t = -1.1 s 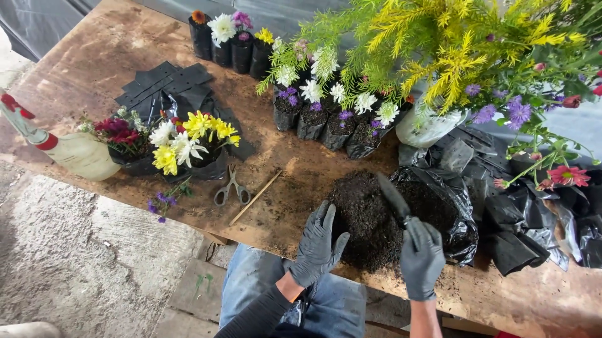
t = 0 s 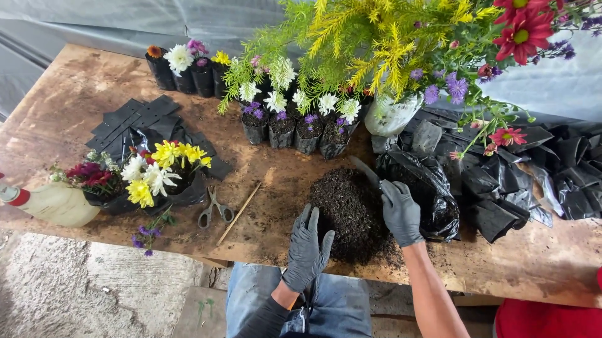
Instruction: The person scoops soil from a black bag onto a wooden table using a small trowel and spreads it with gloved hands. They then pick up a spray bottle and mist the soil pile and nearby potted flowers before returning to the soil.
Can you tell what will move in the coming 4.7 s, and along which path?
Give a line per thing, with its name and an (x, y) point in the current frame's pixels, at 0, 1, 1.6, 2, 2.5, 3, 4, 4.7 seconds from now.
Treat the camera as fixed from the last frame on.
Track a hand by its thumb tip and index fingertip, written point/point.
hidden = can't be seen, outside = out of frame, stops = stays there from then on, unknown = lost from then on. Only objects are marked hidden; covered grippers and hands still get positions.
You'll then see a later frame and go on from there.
small metal garden trowel: (371, 175) (403, 255) (379, 205) (366, 193) (409, 253) (380, 226) (396, 286) (370, 241)
left hand: (332, 233)/(315, 208) (335, 232)/(316, 208) (332, 232)/(314, 207) (332, 232)/(314, 207) (334, 233)/(314, 208) (334, 233)/(315, 208) (328, 234)/(312, 210) (317, 235)/(307, 209)
right hand: (385, 196)/(383, 182) (403, 278)/(408, 263) (385, 244)/(396, 220) (379, 226)/(380, 203) (406, 282)/(414, 263) (368, 254)/(368, 248) (417, 297)/(414, 288) (398, 253)/(390, 249)

